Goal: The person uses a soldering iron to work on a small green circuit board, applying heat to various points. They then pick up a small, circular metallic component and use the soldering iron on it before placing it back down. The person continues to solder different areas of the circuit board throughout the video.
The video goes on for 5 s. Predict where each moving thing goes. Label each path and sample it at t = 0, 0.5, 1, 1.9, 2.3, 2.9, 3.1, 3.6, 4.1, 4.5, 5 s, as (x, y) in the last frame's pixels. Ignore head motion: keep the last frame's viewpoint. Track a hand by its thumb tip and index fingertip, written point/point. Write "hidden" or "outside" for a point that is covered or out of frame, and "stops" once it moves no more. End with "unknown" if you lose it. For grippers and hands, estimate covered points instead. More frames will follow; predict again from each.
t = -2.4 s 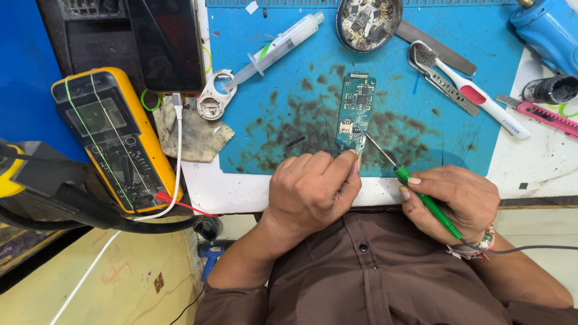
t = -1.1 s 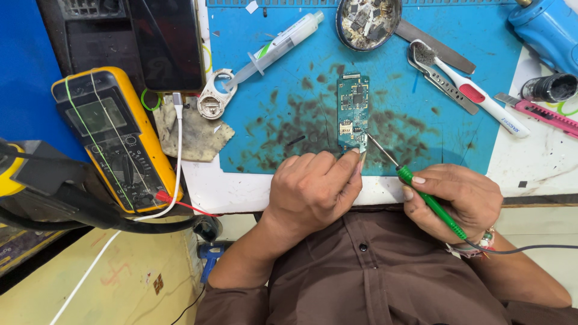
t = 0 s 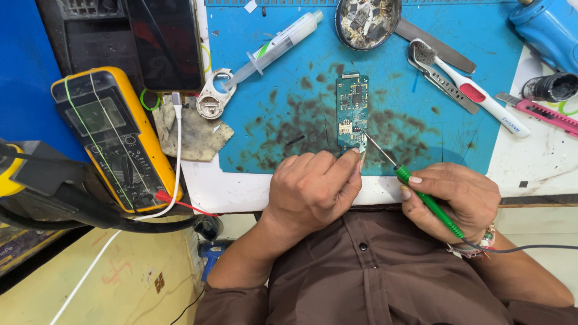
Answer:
green-handled soldering iron: (417, 189) (417, 188) (419, 191) (423, 192) (423, 193) (415, 201) stops
small green circuit board: (352, 112) (352, 112) (353, 113) (351, 119) (366, 120) stops
left hand: (358, 165)/(355, 154) (358, 165)/(355, 154) (359, 164)/(357, 155) (359, 163)/(344, 151) (353, 164)/(347, 118) (350, 166)/(340, 126) stops
right hand: (404, 187)/(417, 177) (405, 188)/(417, 176) (404, 189)/(416, 177) (412, 188)/(425, 180) (413, 188)/(425, 182) (402, 197)/(414, 189) stops

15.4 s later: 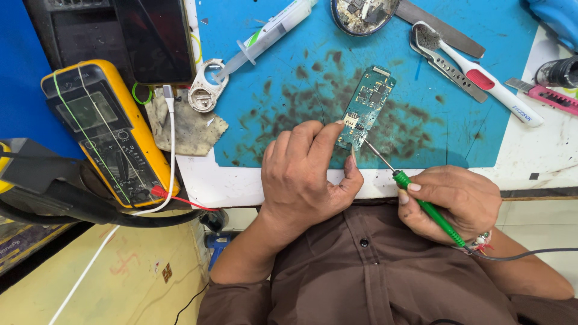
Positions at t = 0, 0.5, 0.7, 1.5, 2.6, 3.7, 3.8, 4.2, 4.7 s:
green-handled soldering iron: (416, 195) (417, 195) (416, 194) (418, 192) (423, 197) (424, 201) (424, 202) (436, 189) (438, 184)
small silver folding magnifier loupe: (208, 86) (208, 86) (208, 86) (208, 86) (208, 86) (255, 140) (255, 141) (323, 152) (356, 153)
left hand: (349, 159)/(339, 124) (349, 160)/(339, 124) (349, 159)/(339, 124) (348, 160)/(338, 123) (317, 146)/(307, 116) (273, 146)/(244, 118) (273, 145)/(243, 118) (336, 161)/(313, 125) (365, 163)/(354, 126)
right hand: (401, 188)/(416, 182) (400, 189)/(417, 182) (400, 189)/(417, 182) (401, 187)/(416, 181) (406, 190)/(424, 184) (409, 194)/(426, 188) (409, 194)/(426, 188) (422, 186)/(438, 178) (428, 177)/(440, 168)

